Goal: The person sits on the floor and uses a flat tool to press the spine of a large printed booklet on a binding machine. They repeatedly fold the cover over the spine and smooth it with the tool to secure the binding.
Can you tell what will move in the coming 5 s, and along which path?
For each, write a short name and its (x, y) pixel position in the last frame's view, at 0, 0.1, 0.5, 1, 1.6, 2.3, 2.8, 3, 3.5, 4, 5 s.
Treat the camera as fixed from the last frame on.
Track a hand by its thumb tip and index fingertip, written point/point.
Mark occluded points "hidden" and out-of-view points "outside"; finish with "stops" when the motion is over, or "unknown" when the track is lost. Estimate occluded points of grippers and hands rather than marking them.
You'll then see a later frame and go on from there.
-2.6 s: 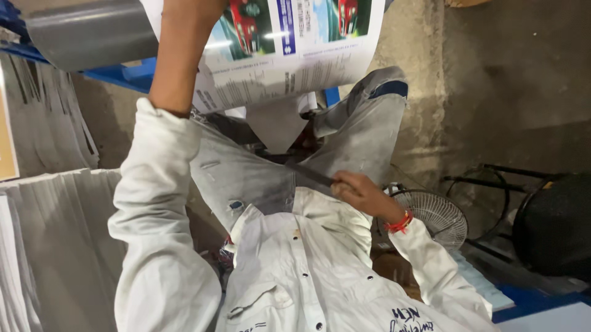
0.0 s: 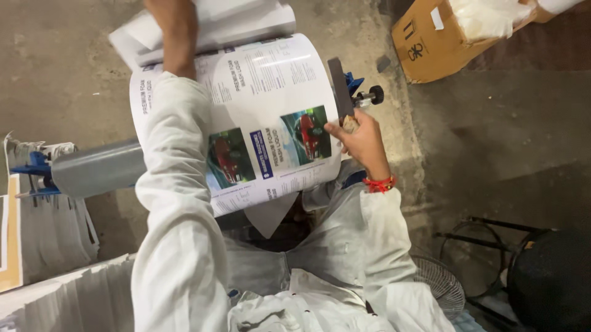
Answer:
flat knife with wrapped handle: (344, 101) (344, 112) (344, 151) (341, 168) (341, 156) (319, 160) (251, 167) (228, 185) (287, 166) (312, 132) (314, 136)
bunch of glossy printed sheets: (249, 115) (243, 116) (244, 118) (232, 121) (248, 111) (251, 112) (247, 109) (246, 104) (243, 109) (254, 115) (250, 102)
right hand: (325, 125)/(334, 122) (326, 136)/(335, 130) (329, 170)/(335, 158) (324, 183)/(331, 168) (323, 170)/(337, 161) (322, 158)/(313, 163) (246, 166)/(243, 160) (221, 175)/(217, 170) (282, 160)/(281, 168) (310, 145)/(321, 120) (309, 139)/(300, 148)

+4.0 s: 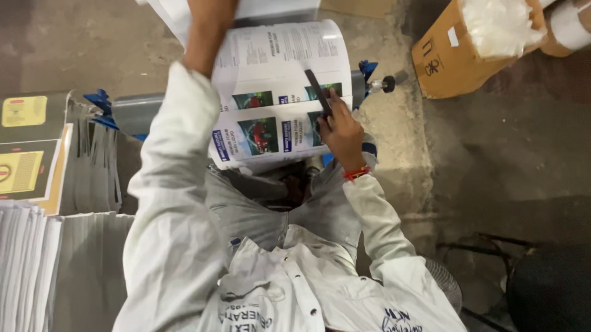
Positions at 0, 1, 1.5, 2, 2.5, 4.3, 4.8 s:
flat knife with wrapped handle: (325, 104) (326, 116) (315, 117) (227, 132) (303, 122) (332, 122) (332, 128)
bunch of glossy printed sheets: (277, 83) (275, 81) (277, 76) (277, 69) (268, 70) (272, 75) (277, 75)
right hand: (322, 118)/(333, 92) (322, 118)/(313, 125) (315, 114)/(305, 123) (225, 124)/(226, 126) (300, 111)/(296, 124) (326, 127)/(320, 138) (328, 131)/(320, 144)

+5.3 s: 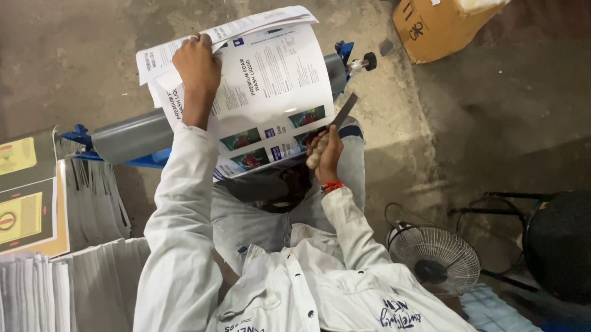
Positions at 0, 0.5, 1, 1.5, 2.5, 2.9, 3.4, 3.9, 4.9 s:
flat knife with wrapped handle: (333, 127) (315, 123) (223, 159) (291, 134) (316, 145) (317, 129) (316, 115) (242, 144) (281, 124)
left hand: (212, 53)/(208, 46) (221, 95)/(214, 76) (225, 104)/(220, 91) (236, 120)/(224, 99) unknown
right hand: (335, 126)/(321, 135) (318, 117)/(307, 128) (217, 157)/(219, 169) (288, 121)/(288, 138) (317, 146)/(314, 163) (317, 129)/(310, 143) (317, 109)/(308, 121) (238, 138)/(239, 153) (281, 116)/(282, 132)

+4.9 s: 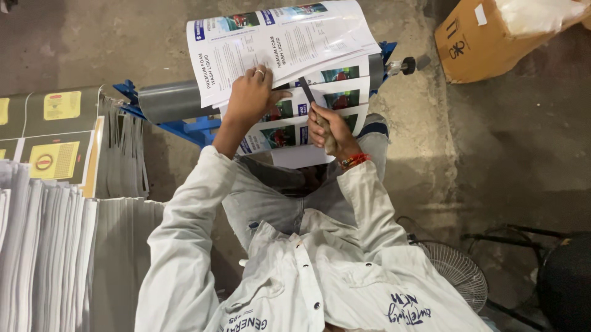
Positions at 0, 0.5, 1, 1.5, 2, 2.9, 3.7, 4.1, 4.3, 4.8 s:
flat knife with wrapped handle: (316, 111) (379, 75) (374, 92) (383, 110) (367, 126) (353, 134) (333, 130) (265, 138) (274, 141) (315, 137)
right hand: (317, 103)/(315, 119) (355, 85)/(371, 84) (353, 107)/(359, 107) (358, 119)/(369, 121) (360, 129)/(355, 138) (355, 133)/(339, 138) (336, 128)/(324, 135) (266, 133)/(263, 147) (275, 129)/(272, 147) (316, 129)/(311, 145)

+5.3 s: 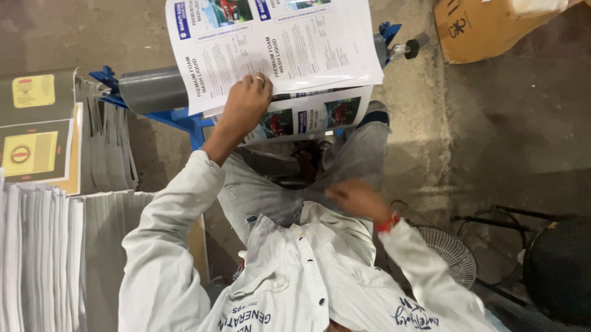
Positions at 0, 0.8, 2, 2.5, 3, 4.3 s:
bunch of glossy printed sheets: (277, 57) (279, 55) (272, 67) (273, 71) (269, 59) (269, 45)
left hand: (263, 93)/(263, 77) (267, 114)/(266, 111) (285, 161)/(277, 137) (329, 215)/(335, 204) (226, 69)/(166, 55) (205, 47)/(167, 40)
right hand: (325, 195)/(327, 188) (362, 44)/(349, 49) (334, 127)/(337, 123) (325, 125)/(333, 129) (320, 123)/(329, 128) (370, 12)/(370, 5)

